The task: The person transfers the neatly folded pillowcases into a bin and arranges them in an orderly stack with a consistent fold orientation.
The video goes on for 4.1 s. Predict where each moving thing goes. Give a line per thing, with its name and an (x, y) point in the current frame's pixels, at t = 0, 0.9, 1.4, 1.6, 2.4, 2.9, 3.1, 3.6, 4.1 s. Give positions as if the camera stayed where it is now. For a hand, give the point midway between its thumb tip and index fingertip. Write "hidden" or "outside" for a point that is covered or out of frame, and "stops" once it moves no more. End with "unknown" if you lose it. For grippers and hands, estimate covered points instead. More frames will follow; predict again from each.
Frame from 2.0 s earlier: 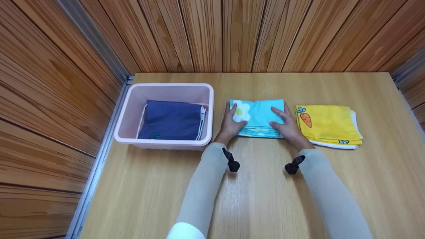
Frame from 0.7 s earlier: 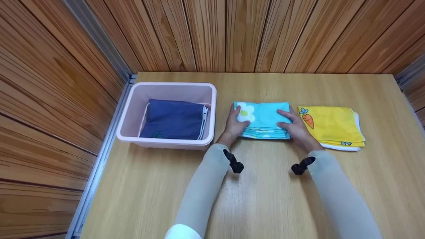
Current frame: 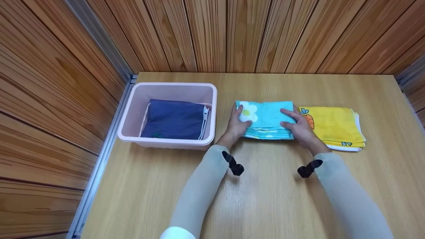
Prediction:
turquoise flower-print pillowcase: (265, 119) (269, 120) (272, 120) (273, 120) (277, 118) (279, 116) (279, 115) (277, 112) (275, 110)
right hand: (284, 116) (289, 115) (292, 115) (293, 115) (300, 113) (302, 110) (303, 109) (302, 106) (299, 104)

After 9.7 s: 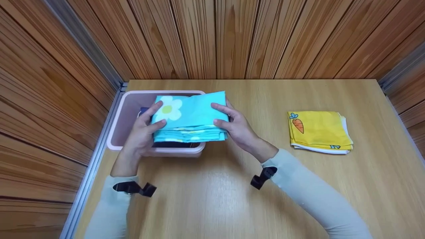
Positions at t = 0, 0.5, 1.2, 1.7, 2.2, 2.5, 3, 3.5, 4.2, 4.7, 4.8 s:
turquoise flower-print pillowcase: (190, 118) (184, 119) (176, 121) (171, 122) (168, 121) (167, 120) (165, 118) (162, 117) (160, 118) (170, 130) (170, 130)
left hand: (166, 111) (160, 112) (152, 114) (149, 114) (146, 114) (144, 111) (141, 109) (135, 106) (133, 105) stops
right hand: (216, 113) (210, 113) (202, 116) (199, 117) (195, 117) (194, 115) (193, 113) (189, 112) stops

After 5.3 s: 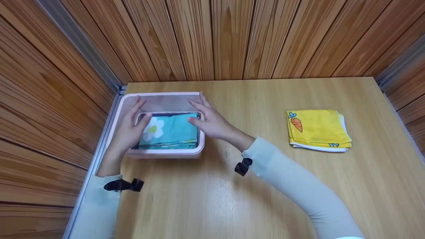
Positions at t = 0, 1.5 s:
left hand: (153, 106) (181, 112)
right hand: (191, 109) (203, 111)

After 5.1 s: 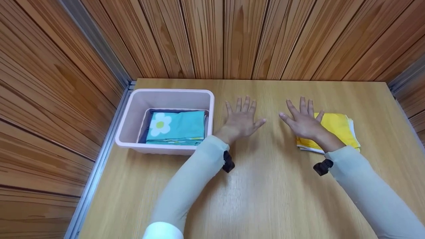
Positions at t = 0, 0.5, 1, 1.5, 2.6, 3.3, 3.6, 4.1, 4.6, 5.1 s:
yellow carrot-print pillowcase: (327, 133) (327, 133) (327, 133) (327, 133) (327, 133) (323, 134) (323, 135) (322, 140) stops
left hand: (264, 110) (273, 115) (282, 118) (288, 122) (308, 145) (307, 140) (305, 136) (306, 138) (303, 139) (298, 141)
right hand: (286, 108) (297, 109) (311, 113) (323, 115) (343, 124) (354, 126) (357, 129) (353, 134) (349, 135) (349, 135)

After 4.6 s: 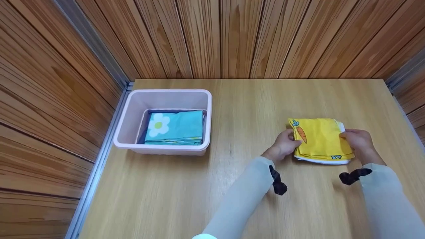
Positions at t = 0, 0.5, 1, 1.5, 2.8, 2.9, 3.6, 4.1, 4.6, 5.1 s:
right hand: (347, 133) (347, 133) (344, 128) (343, 130) (338, 138) (338, 139) (341, 136) (342, 134) (342, 132) (341, 130)

